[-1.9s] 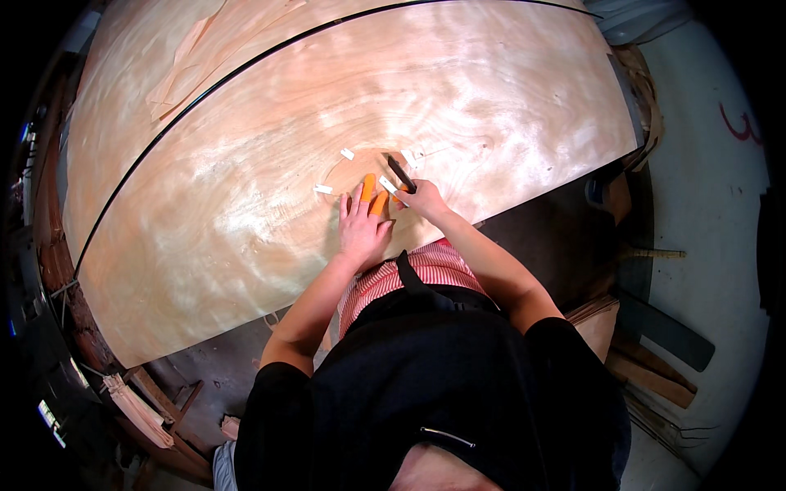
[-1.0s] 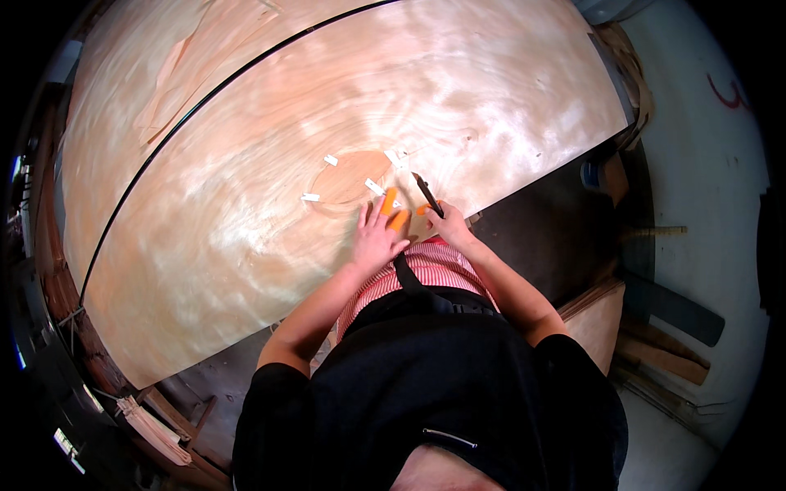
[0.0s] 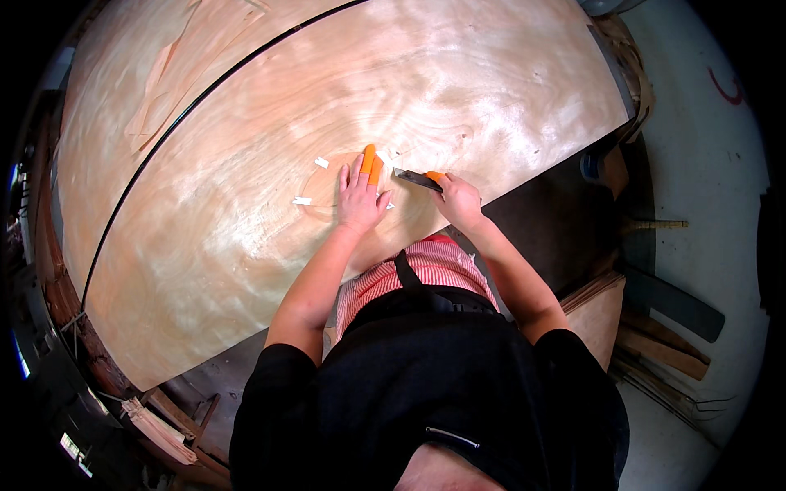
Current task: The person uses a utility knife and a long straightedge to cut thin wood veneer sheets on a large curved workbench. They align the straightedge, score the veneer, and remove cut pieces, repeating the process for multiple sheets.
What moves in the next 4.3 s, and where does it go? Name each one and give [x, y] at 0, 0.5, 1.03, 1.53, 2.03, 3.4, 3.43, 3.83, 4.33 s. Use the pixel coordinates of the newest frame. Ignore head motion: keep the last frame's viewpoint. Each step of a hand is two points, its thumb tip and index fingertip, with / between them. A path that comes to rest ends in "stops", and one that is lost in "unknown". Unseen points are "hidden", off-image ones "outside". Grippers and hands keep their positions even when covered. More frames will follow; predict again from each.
utility knife: [419, 179] [424, 178] [422, 177] [421, 177] [421, 177] [440, 230] [437, 238] [399, 267] [364, 292]
right hand: [435, 189]/[435, 178] [441, 188]/[439, 174] [441, 188]/[437, 173] [441, 187]/[438, 173] [440, 186]/[436, 172] [444, 242]/[444, 230] [441, 248]/[441, 237] [409, 274]/[405, 263] [365, 298]/[370, 293]

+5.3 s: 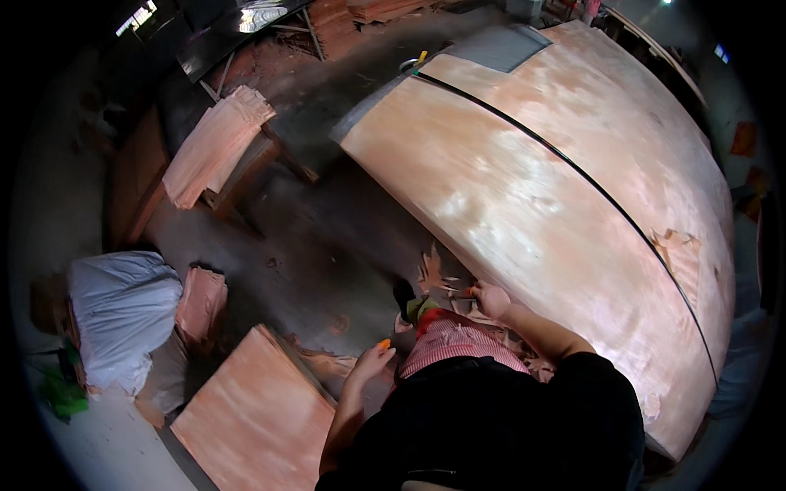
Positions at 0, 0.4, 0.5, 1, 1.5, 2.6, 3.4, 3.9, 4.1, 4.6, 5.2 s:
utility knife: [464, 296] [392, 180] [393, 158] [397, 126] [386, 126] [393, 119] [393, 119] [385, 117] [385, 121] [387, 123] [429, 81]
long black rod: [589, 182] [589, 182] [589, 182] [589, 182] [589, 182] [552, 82] [528, 89] [537, 88] [538, 73] [529, 79] [507, 100]
veneer scraps: [677, 260] [677, 260] [677, 260] [677, 260] [677, 260] [616, 76] [675, 184] stops
left hand: [389, 350]/[386, 342] [297, 317]/[297, 318] [289, 324]/[287, 327] [250, 224]/[248, 229] [315, 104]/[319, 105] [456, 65]/[462, 65] [413, 62]/[416, 64] [426, 57]/[430, 58] [433, 51]/[437, 51] [421, 61]/[423, 63] [387, 79]/[392, 86]
right hand: [474, 303]/[468, 292] [411, 181]/[403, 176] [409, 157]/[403, 151] [411, 130]/[415, 123] [397, 136]/[406, 128] [384, 123]/[397, 124] [383, 124]/[398, 125] [376, 124]/[395, 121] [375, 127]/[394, 124] [377, 128]/[394, 126] [425, 85]/[436, 83]

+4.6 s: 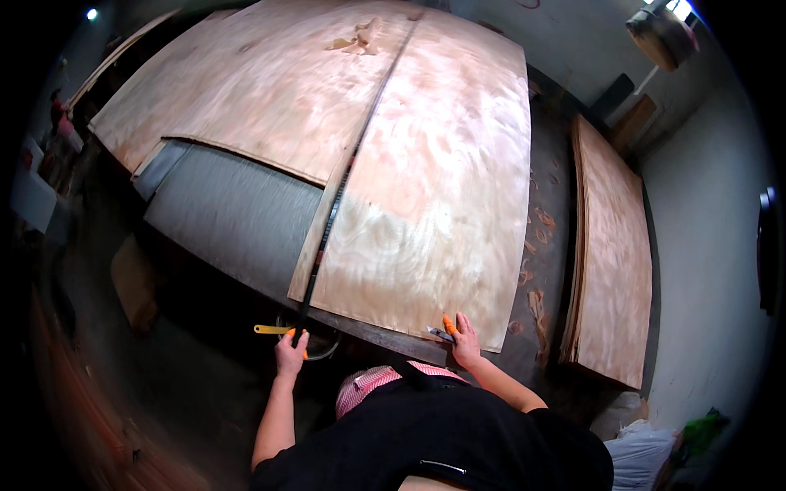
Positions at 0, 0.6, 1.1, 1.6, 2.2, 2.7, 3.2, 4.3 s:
utility knife: [442, 334] [361, 306] [389, 282] [507, 323] [475, 329] [558, 339] [608, 373] [656, 387]
long black rod: [352, 160] [403, 190] [434, 202] [419, 353] [465, 367] [529, 375] [594, 399] [653, 403]
large patched veneer sheet: [436, 172] [436, 172] [444, 204] [472, 207] [500, 191] [523, 205] [573, 247] [628, 298]
left hand: [307, 333]/[304, 331] [370, 367]/[363, 362] [395, 384]/[386, 372] [421, 367]/[418, 364] [462, 383]/[459, 363] [471, 363]/[464, 353] [520, 362]/[511, 356] [580, 358]/[577, 359]
right hand: [456, 340]/[449, 323] [379, 306]/[364, 294] [400, 290]/[393, 286] [503, 327]/[498, 330] [466, 343]/[468, 336] [544, 345]/[542, 352] [598, 375]/[597, 381] [651, 389]/[650, 391]

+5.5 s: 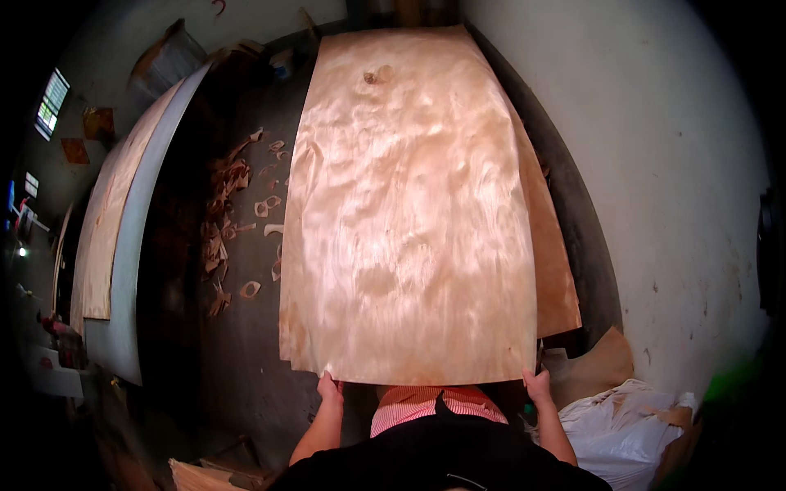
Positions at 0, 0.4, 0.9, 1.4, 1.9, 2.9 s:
utility knife: [539, 358] [540, 332] [554, 331] [538, 338] [530, 342] [527, 358]
long black rod: [529, 406] [536, 370] [555, 361] [539, 368] [529, 370] [524, 369]
large patched veneer sheet: [411, 203] [409, 218] [403, 257] [393, 257] [402, 274] [419, 273]
left hand: [325, 370]/[330, 369] [355, 356]/[359, 356] [355, 363]/[359, 364] [353, 365]/[355, 366] [348, 369]/[355, 373] [402, 353]/[388, 341]
right hand: [525, 369]/[526, 370] [531, 341]/[534, 338] [544, 339]/[554, 335] [532, 348]/[541, 347] [523, 352]/[534, 344] [518, 365]/[526, 367]

